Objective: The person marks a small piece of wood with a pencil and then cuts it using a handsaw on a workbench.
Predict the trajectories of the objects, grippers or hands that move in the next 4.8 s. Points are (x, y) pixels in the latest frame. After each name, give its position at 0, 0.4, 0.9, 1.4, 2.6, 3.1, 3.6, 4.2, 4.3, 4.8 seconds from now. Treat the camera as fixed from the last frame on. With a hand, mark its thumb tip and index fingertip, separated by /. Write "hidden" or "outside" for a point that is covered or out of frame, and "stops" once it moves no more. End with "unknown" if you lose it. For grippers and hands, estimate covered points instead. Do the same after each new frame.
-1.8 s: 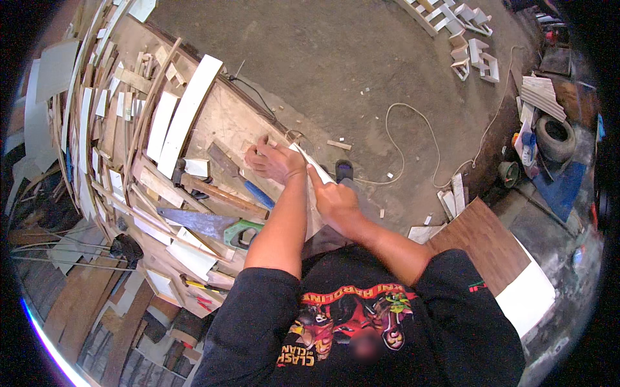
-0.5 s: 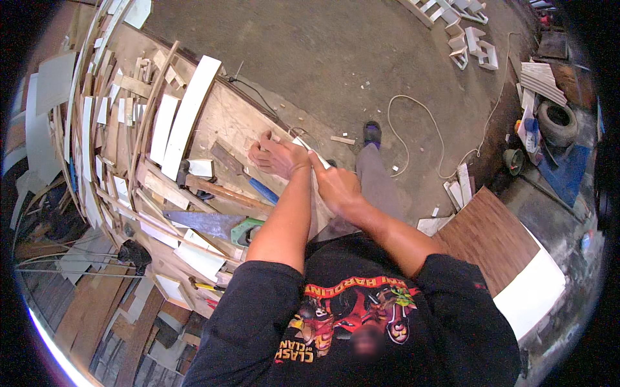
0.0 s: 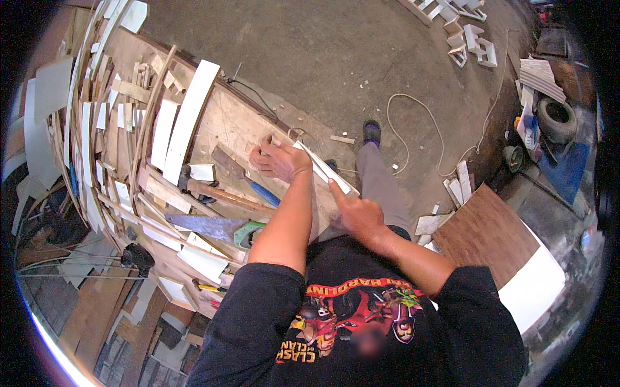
thin-bladed knife: (327, 178) (321, 168) (315, 162) (320, 165) (324, 178) (312, 151) (325, 176) (321, 171) (324, 171) (313, 156)
right hand: (340, 202)/(331, 174) (333, 192)/(329, 166) (333, 192)/(327, 166) (333, 193)/(323, 166) (336, 202)/(327, 173) (323, 189)/(319, 160) (336, 199)/(329, 172) (336, 197)/(325, 170) (334, 195)/(323, 168) (332, 192)/(321, 165)

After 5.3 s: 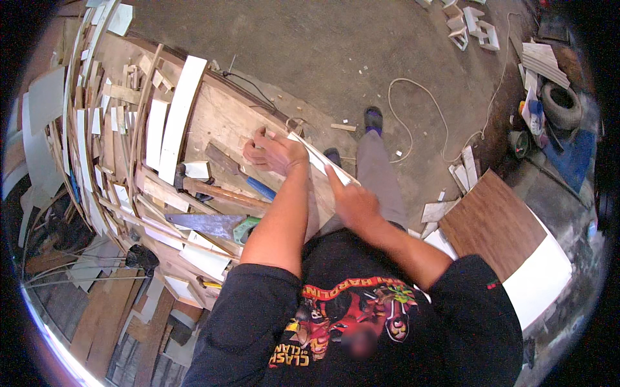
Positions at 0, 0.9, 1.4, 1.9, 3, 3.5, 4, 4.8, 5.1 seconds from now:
thin-bladed knife: (325, 164) (323, 171) (305, 141) (325, 168) (311, 148) (315, 162) (309, 147) (311, 159) (310, 152)
right hand: (335, 186)/(325, 160) (333, 192)/(325, 167) (325, 176)/(312, 148) (339, 191)/(327, 165) (327, 179)/(315, 150) (329, 187)/(320, 159) (327, 184)/(319, 157) (331, 187)/(318, 161) (326, 181)/(316, 155)

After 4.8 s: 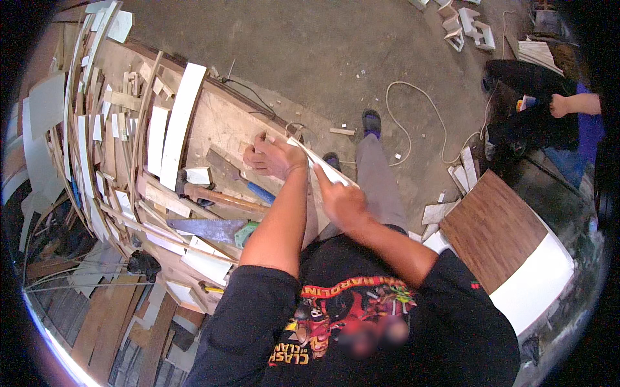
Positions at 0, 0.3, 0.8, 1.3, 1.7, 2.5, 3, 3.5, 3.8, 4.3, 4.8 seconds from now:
thin-bladed knife: (314, 163) (313, 156) (323, 166) (314, 157) (326, 174) (318, 159) (321, 167) (317, 156) (320, 164) (316, 158) (320, 163)

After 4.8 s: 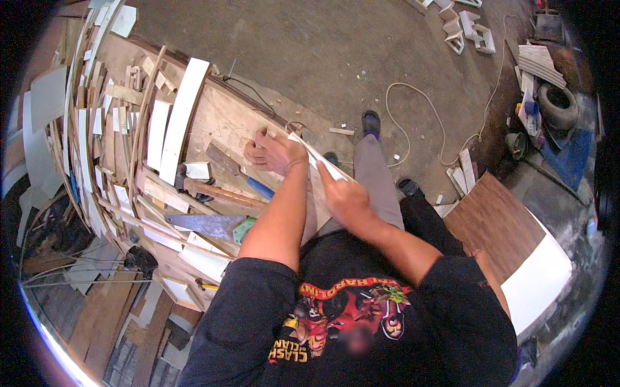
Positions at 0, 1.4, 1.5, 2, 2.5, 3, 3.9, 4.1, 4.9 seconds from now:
thin-bladed knife: (317, 161) (311, 152) (314, 161) (317, 164) (311, 156) (314, 153) (320, 168) (309, 151) (322, 169)

